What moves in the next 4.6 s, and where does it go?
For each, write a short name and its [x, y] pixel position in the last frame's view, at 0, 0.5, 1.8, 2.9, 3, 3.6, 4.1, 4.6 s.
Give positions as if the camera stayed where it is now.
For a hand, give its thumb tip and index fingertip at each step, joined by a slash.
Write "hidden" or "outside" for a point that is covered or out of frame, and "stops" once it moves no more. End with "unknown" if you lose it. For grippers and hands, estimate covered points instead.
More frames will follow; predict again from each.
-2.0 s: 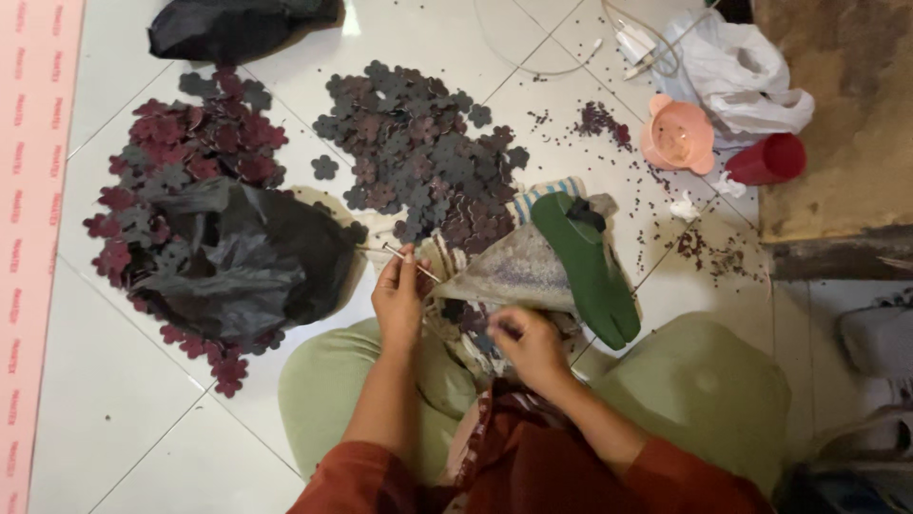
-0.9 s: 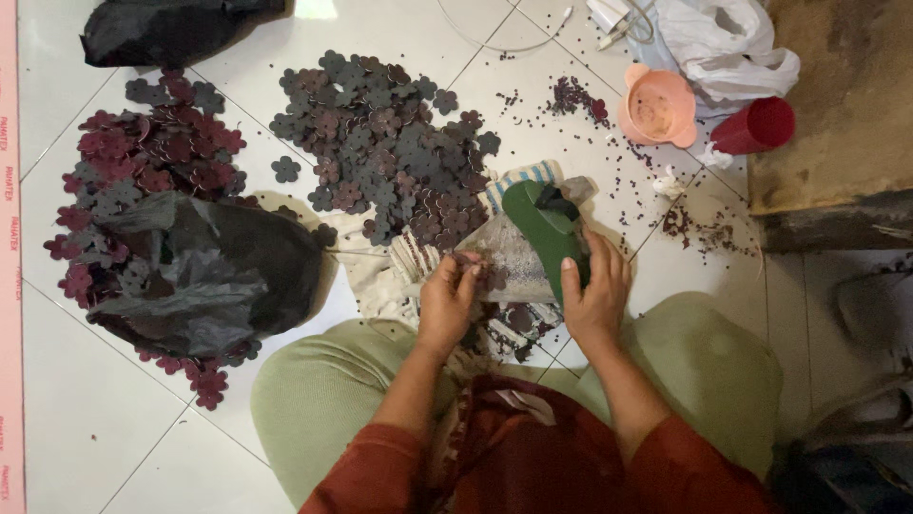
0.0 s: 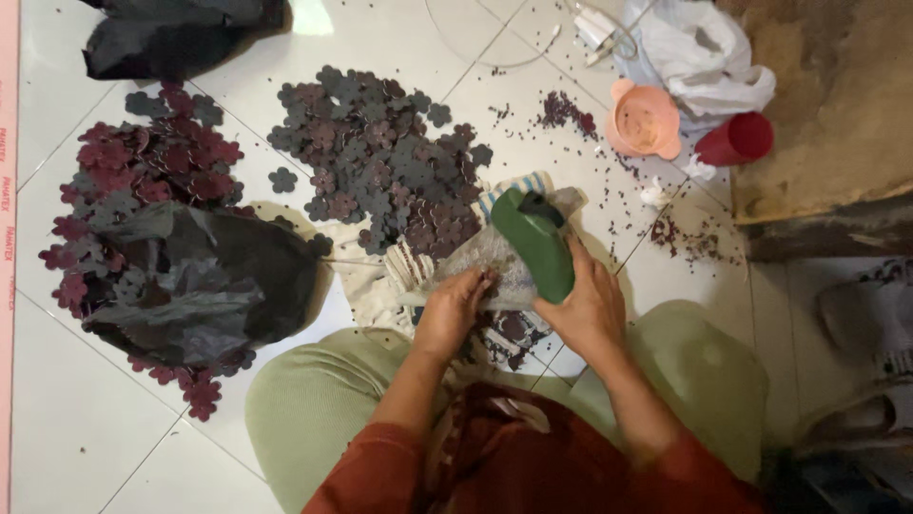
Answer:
green shoe last: [536, 246] [576, 295] [768, 357] [529, 252] [524, 239] [527, 251] stops
thin metal hole punch: hidden hidden hidden hidden hidden [491, 283] [350, 273] [358, 270]
left hand: [487, 283]/[484, 277] [486, 289]/[497, 273] [493, 289]/[501, 272] [496, 284]/[498, 271] [497, 282]/[498, 269] [492, 287]/[495, 274] [347, 257]/[332, 241] [344, 254]/[347, 240]
right hand: [535, 300]/[575, 232] [548, 348]/[574, 313] [585, 372]/[641, 283] [526, 311]/[577, 244] [527, 295]/[568, 233] [512, 285]/[522, 260] [496, 290]/[499, 263] [462, 348]/[456, 323]

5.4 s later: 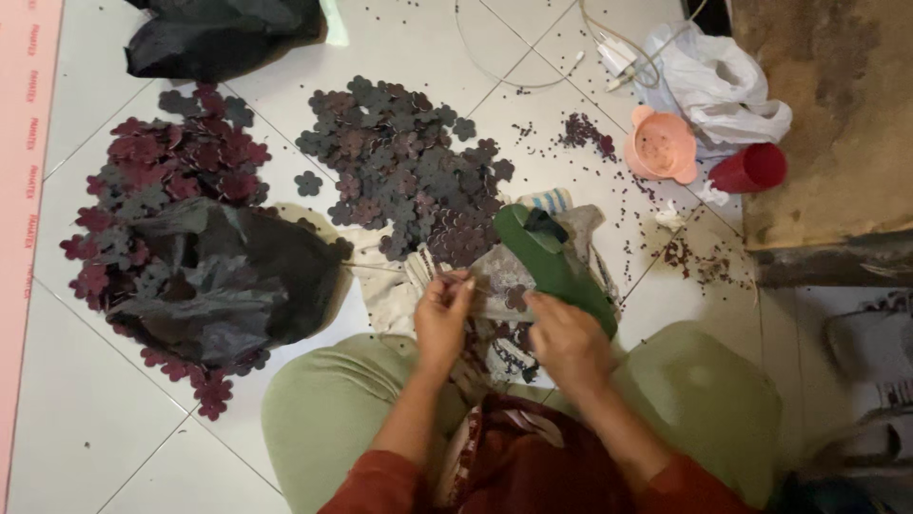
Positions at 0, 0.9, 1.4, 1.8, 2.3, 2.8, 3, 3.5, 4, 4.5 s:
green shoe last: [556, 267] [548, 268] [544, 265] [544, 264] [848, 388] [593, 297] [840, 417] [603, 295] [563, 290] [565, 265]
thin metal hole punch: [439, 276] [480, 288] hidden hidden hidden hidden hidden hidden hidden [505, 289]
dark leather flower cutout: [516, 297] [517, 301] [517, 301] [517, 301] hidden hidden hidden hidden hidden [539, 294]
left hand: [472, 278]/[471, 272] [497, 285]/[497, 278] [513, 294]/[502, 296] [518, 298]/[516, 288] [518, 308]/[525, 290] [515, 307]/[531, 286] [516, 305]/[529, 287] [520, 304]/[528, 287] [518, 304]/[524, 289] [514, 294]/[517, 287]
right hand: [541, 316]/[534, 289] [581, 282]/[587, 259] [536, 308]/[578, 257] [535, 317]/[575, 256] [645, 380]/[716, 309] [582, 372]/[641, 314] [665, 408]/[744, 328] [591, 378]/[636, 328] [552, 354]/[604, 293] [545, 308]/[567, 274]

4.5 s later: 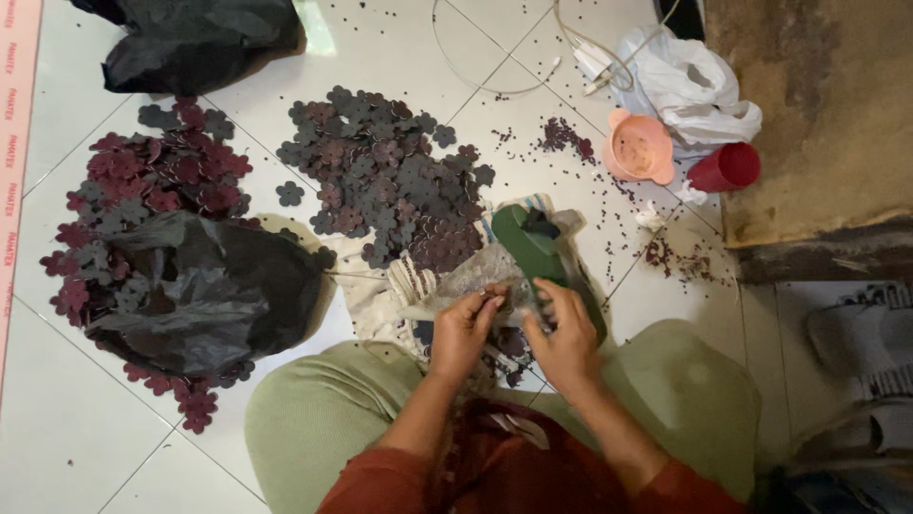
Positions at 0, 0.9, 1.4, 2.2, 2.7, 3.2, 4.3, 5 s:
green shoe last: [545, 264] [545, 264] [545, 264] [545, 264] [540, 265] [537, 264] [582, 249] [615, 288]
thin metal hole punch: [488, 293] [329, 292] [334, 286] [458, 285] [468, 289] [476, 293] hidden hidden
dark leather flower cutout: [522, 297] [490, 286] hidden hidden hidden hidden hidden hidden
left hand: [497, 298]/[499, 290] [332, 278]/[331, 265] [328, 270]/[330, 258] [471, 284]/[472, 276] [478, 289]/[479, 286] [484, 300]/[482, 295] [497, 308]/[501, 299] [502, 304]/[509, 285]
right hand: [528, 310]/[549, 276] [501, 305]/[504, 282] [434, 366]/[433, 339] [535, 298]/[553, 268] [551, 287]/[579, 253] [550, 290]/[572, 257] [570, 334]/[613, 271] [582, 377]/[625, 317]

